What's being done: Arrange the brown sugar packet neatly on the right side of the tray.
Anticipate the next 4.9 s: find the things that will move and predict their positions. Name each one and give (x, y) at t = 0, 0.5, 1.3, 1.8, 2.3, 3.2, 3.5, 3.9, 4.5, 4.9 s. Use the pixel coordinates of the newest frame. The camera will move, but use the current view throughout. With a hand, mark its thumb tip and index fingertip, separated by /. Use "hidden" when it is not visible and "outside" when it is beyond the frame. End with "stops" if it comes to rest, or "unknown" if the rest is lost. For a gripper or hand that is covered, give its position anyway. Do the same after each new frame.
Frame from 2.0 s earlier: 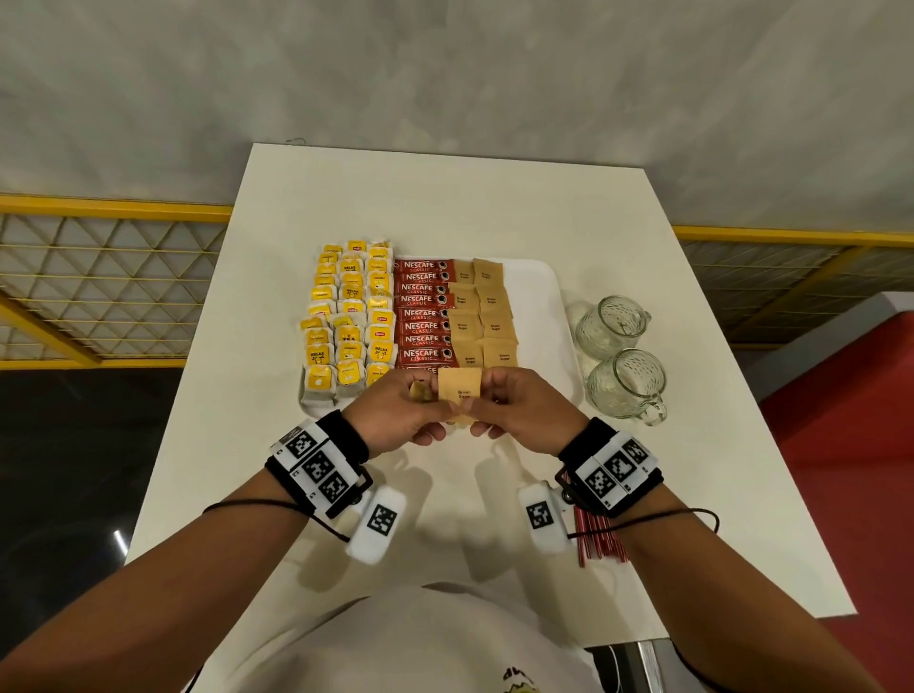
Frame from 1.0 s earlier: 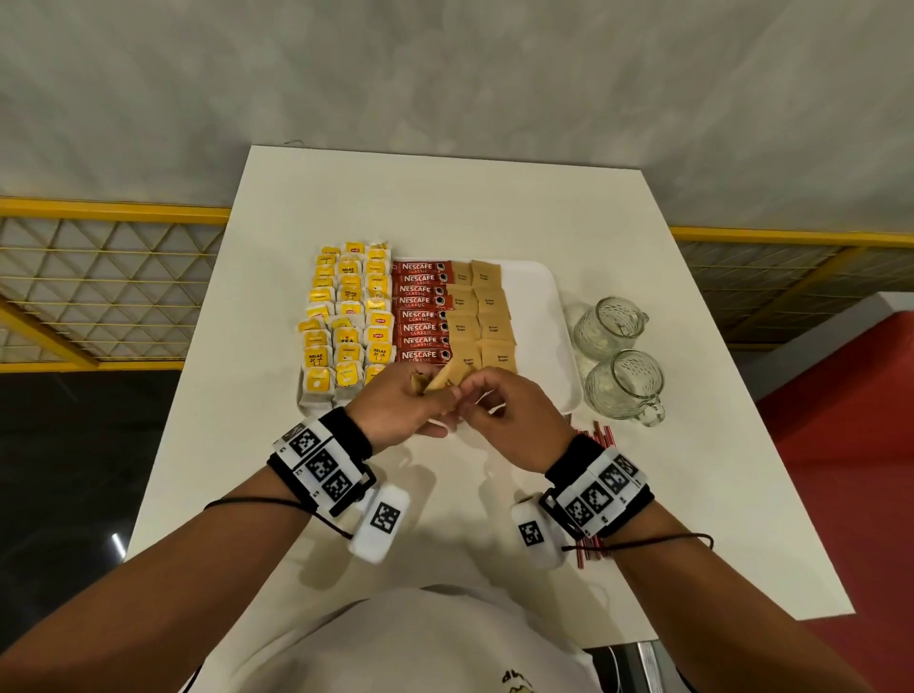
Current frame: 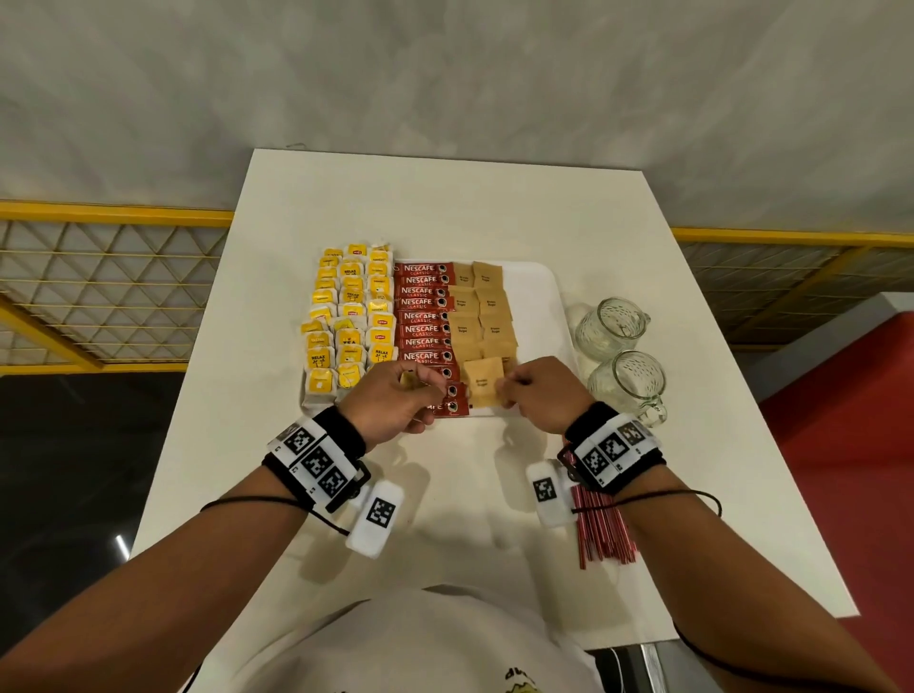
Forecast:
brown sugar packet: (501, 351) (501, 351) (499, 360) (486, 352) (481, 347) (504, 355) (504, 358) hidden hidden hidden
brown sugar packet: (408, 379) (407, 381) (415, 377) (445, 345) (437, 333) (430, 363) (432, 367) (450, 363) (470, 372) (472, 350)
left hand: (444, 390)/(444, 386) (442, 391)/(441, 389) (449, 388)/(448, 386) (477, 357)/(482, 343) (471, 340)/(479, 338) (423, 338)/(434, 352) (427, 346)/(435, 358) (445, 345)/(439, 355) (471, 396)/(475, 397) (450, 372)/(449, 360)
right hand: (500, 383)/(505, 407) (491, 395)/(517, 411) (497, 358)/(522, 377) (491, 341)/(502, 340) (501, 343)/(489, 331) (517, 352)/(523, 377) (514, 350)/(534, 378) (460, 372)/(478, 398) (474, 345)/(469, 347) (475, 358)/(486, 361)

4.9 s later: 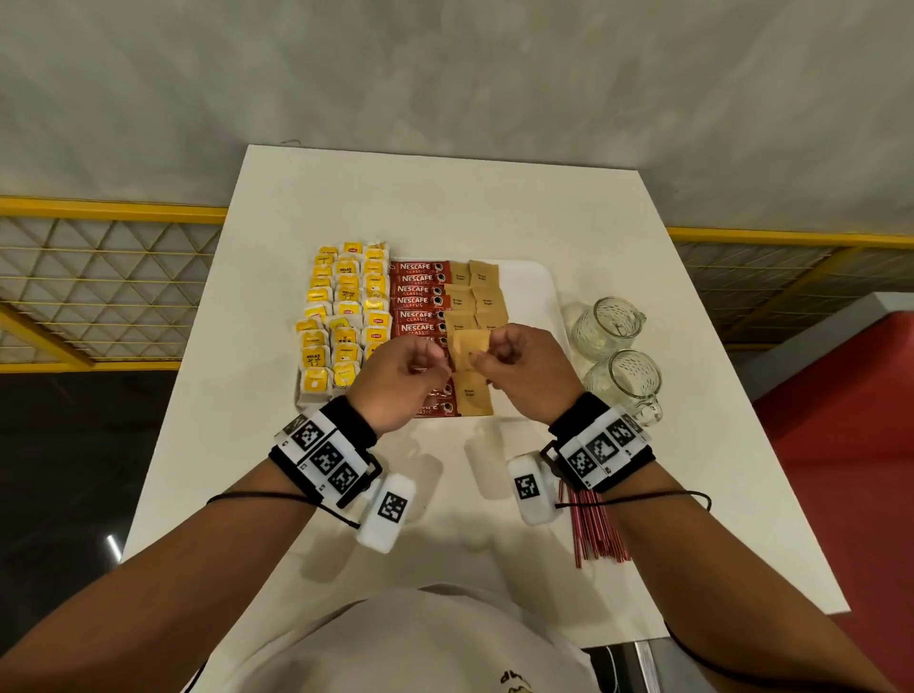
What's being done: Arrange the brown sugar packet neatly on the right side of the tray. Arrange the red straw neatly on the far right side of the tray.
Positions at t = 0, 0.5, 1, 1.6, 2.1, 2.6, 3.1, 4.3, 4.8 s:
brown sugar packet: (468, 349) (454, 358) (502, 351) (504, 391) stops
bunch of red straws: (596, 523) (596, 523) (596, 523) (596, 523) (596, 523) (596, 523) (605, 497) (460, 471) (458, 472)
left hand: (446, 371)/(445, 359) (443, 351)/(448, 355) (462, 377)/(463, 364) (450, 422)/(453, 413) (452, 423)/(451, 418) (503, 447)/(499, 435) (574, 506)/(535, 481) (442, 480)/(448, 451) (442, 463)/(451, 462)
right hand: (472, 356)/(482, 360) (480, 347)/(470, 343) (519, 345)/(517, 361) (518, 384)/(528, 407) (521, 387)/(534, 409) (590, 419)/(629, 451) (610, 482)/(619, 492) (454, 481)/(456, 444) (458, 461)/(461, 457)

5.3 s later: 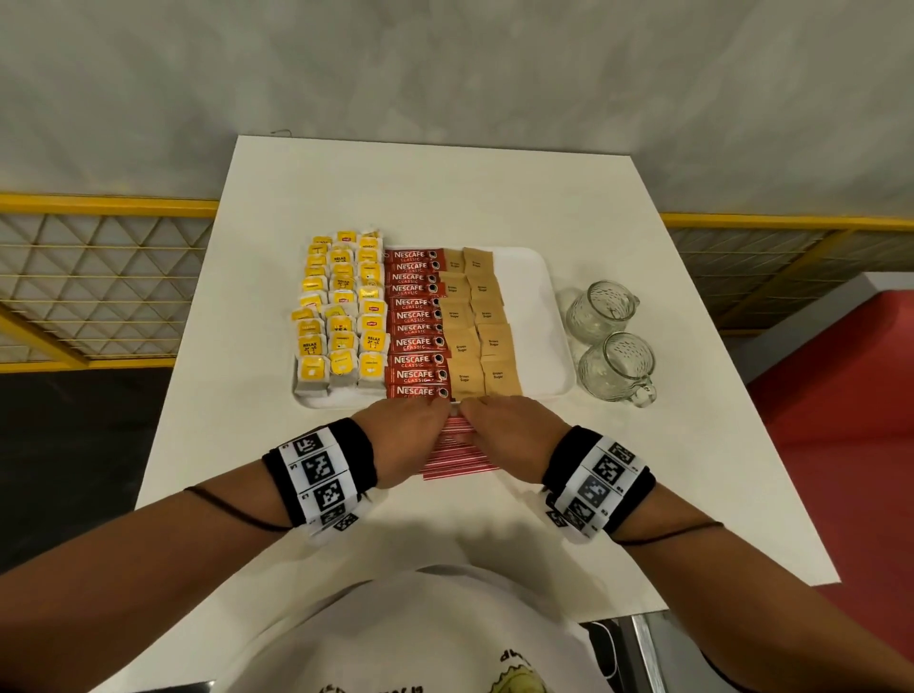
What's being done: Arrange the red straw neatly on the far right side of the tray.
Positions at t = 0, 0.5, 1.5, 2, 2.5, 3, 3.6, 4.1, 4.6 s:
bunch of red straws: (457, 427) (462, 377) (456, 365) (455, 398) (498, 284) (517, 272) (515, 278) (523, 283) (528, 284)
left hand: (436, 439)/(442, 421) (450, 400)/(438, 404) (438, 313)/(441, 367) (450, 334)/(467, 321) (505, 215)/(491, 230) (488, 270)/(487, 259) (498, 285)/(497, 275) (501, 277)/(485, 271) (507, 284)/(496, 276)
right hand: (467, 428)/(471, 423) (470, 376)/(467, 369) (472, 334)/(477, 364) (433, 398)/(454, 409) (490, 291)/(499, 318) (517, 292)/(517, 301) (522, 298)/(523, 307) (521, 329)/(522, 312) (523, 324)/(523, 312)

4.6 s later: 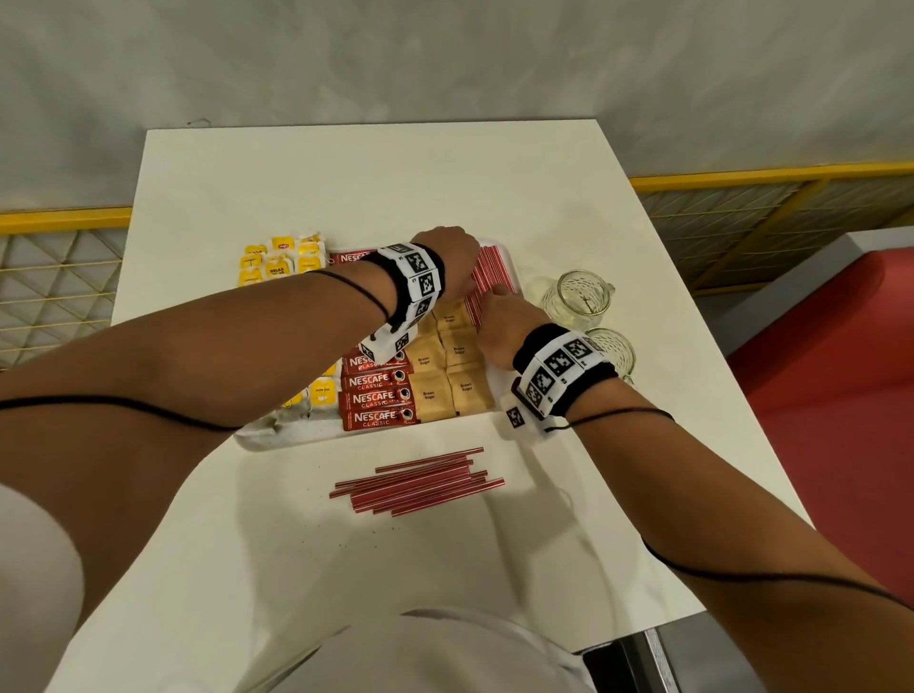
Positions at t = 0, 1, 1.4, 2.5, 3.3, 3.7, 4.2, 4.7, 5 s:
left hand: (470, 281)/(458, 272) (445, 284)/(441, 274) (445, 292)/(445, 299) (402, 455)/(404, 419) (395, 492)/(390, 483) (389, 486)/(391, 486) (394, 485)/(383, 485) (390, 496)/(385, 490) (401, 497)/(390, 495)
right hand: (490, 327)/(490, 311) (489, 312)/(486, 308) (482, 306)/(483, 307) (455, 443)/(431, 398) (435, 485)/(435, 470) (429, 473)/(438, 476) (420, 486)/(425, 475) (429, 487)/(438, 483) (421, 489)/(428, 478)

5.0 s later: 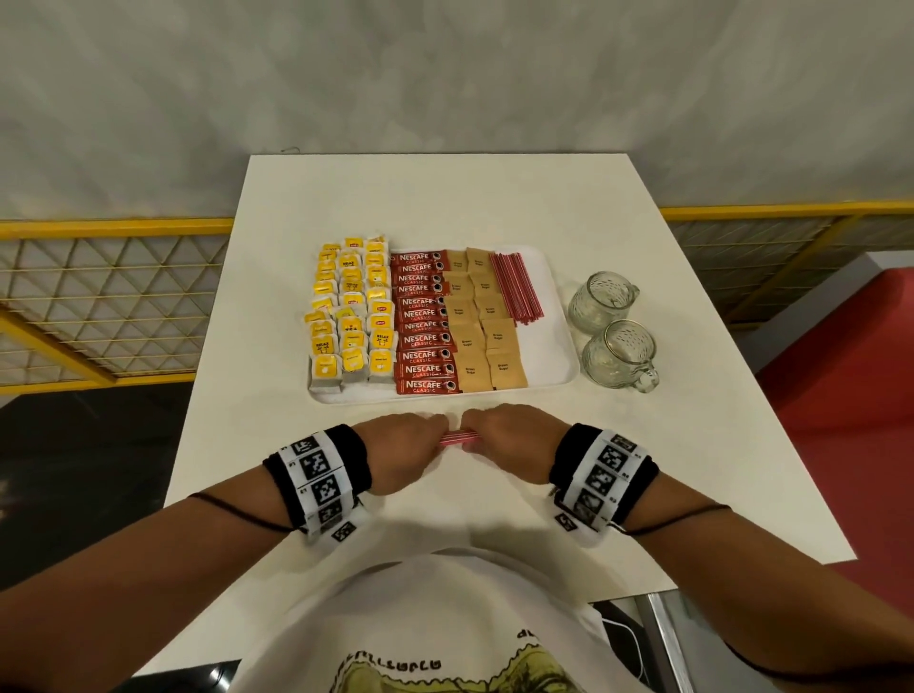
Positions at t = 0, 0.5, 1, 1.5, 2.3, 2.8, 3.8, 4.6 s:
bunch of red straws: (457, 439) (459, 398) (460, 362) (490, 344) (524, 288) (530, 285) (529, 282) (538, 286)
left hand: (443, 448)/(434, 448) (474, 409)/(471, 415) (453, 306)/(459, 358) (498, 273)/(496, 286) (492, 279)/(494, 270) (502, 284)/(493, 281) (526, 326)/(526, 295) (532, 321)/(536, 291)
right hand: (461, 444)/(466, 439) (455, 352)/(472, 398) (478, 333)/(498, 379) (469, 336)/(511, 353) (539, 294)/(533, 273) (544, 273)/(552, 264) (550, 288)/(548, 297) (561, 345)/(545, 338)

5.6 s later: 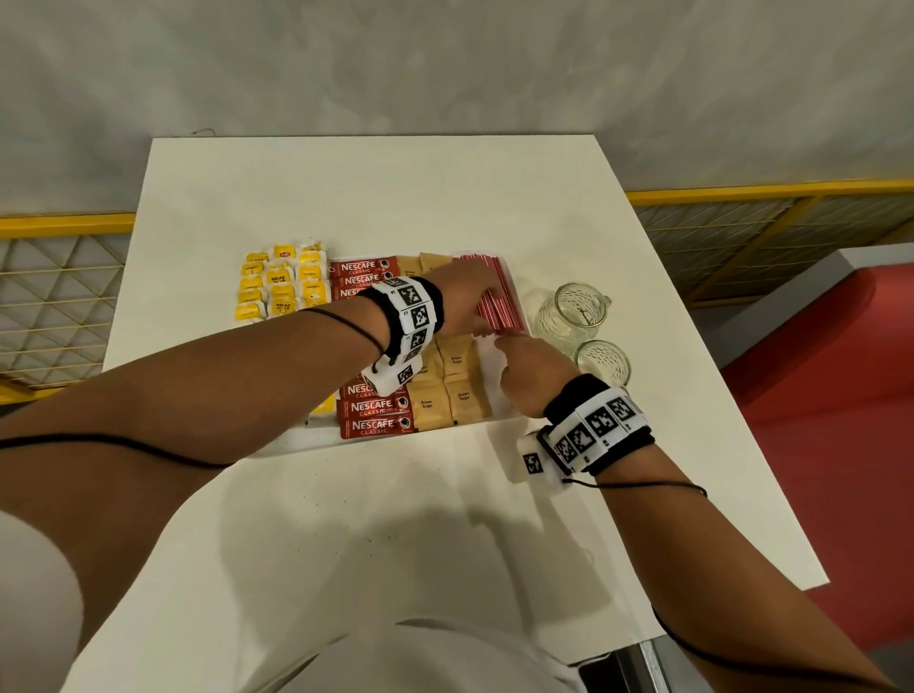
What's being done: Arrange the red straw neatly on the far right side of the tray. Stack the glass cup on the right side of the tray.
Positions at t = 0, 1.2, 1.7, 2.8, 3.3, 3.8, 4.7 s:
bunch of red straws: (497, 296) (430, 250) stops
bunch of red straws: (501, 300) (435, 251) stops
white tray with sachets: (391, 344) (379, 355) (364, 358) (333, 291) stops
glass cup with handle: (601, 366) (601, 366) (601, 366) (601, 366) (601, 366) (555, 392) (403, 413)
left hand: (491, 327)/(495, 295) (265, 388)/(236, 392) (243, 384)/(246, 385) (212, 377)/(209, 374) (223, 369)/(181, 337) (384, 411)/(380, 375) (414, 440)/(412, 362)
right hand: (517, 369)/(500, 357) (470, 383)/(514, 366) (456, 364)/(494, 340) (475, 348)/(479, 351) (484, 352)/(499, 334) (556, 380)/(568, 389) (518, 318)/(523, 306)

